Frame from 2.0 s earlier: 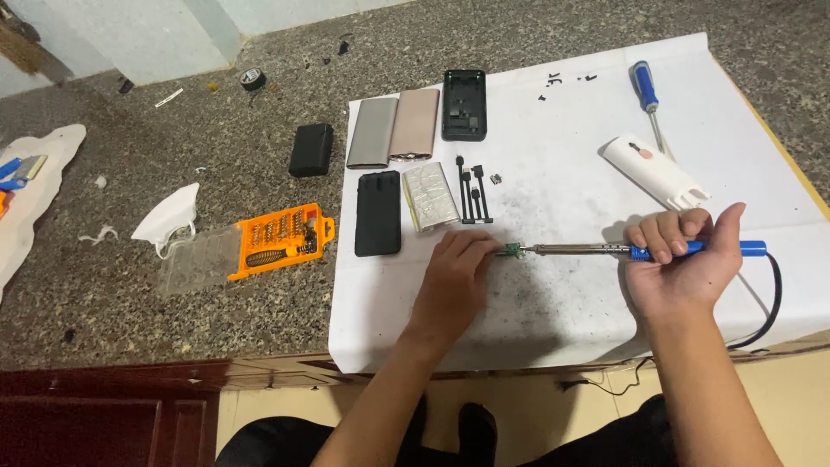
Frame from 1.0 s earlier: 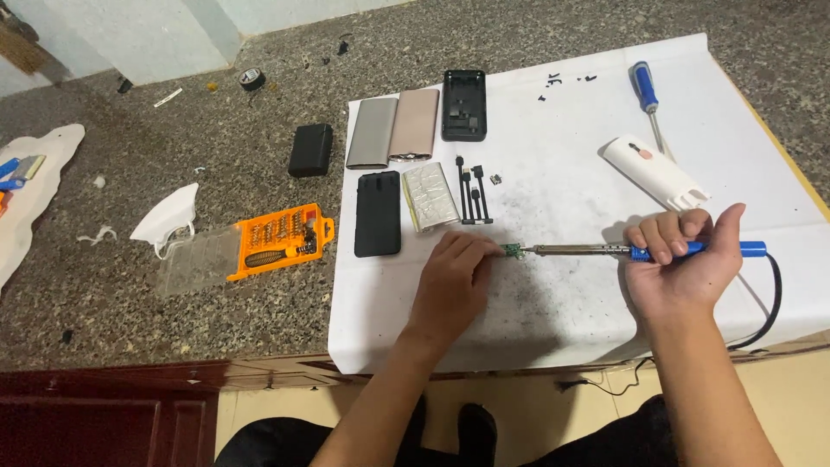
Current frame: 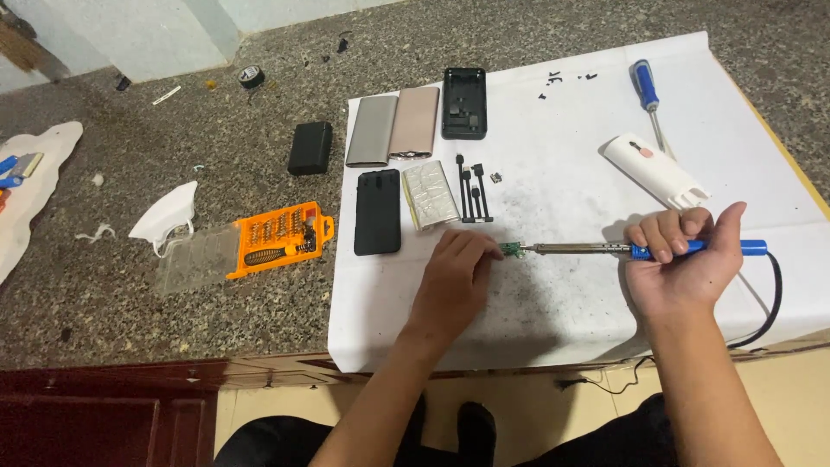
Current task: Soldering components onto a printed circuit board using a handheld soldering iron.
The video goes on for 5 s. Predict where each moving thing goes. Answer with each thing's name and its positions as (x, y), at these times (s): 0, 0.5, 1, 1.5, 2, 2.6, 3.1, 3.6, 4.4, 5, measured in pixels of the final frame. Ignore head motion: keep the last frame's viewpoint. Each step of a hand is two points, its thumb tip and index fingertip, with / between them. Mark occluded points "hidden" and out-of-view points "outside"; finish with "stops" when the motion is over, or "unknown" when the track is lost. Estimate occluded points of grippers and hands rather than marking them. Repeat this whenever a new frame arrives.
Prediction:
left hand: (488, 257)/(499, 258) (487, 257)/(498, 259) (486, 255)/(497, 258) (487, 258)/(499, 257) (489, 260)/(500, 261) (491, 255)/(499, 244) (491, 257)/(496, 238) stops

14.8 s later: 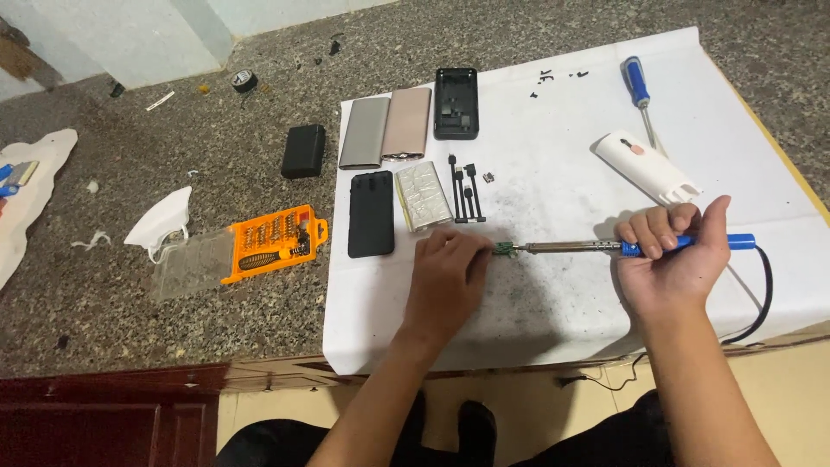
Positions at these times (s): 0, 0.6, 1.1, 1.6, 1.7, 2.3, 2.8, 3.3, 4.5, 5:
metal tweezers: hidden (468, 259) (468, 259) (468, 259) (468, 259) (474, 261) (468, 237) (470, 247) (472, 252) (473, 253)

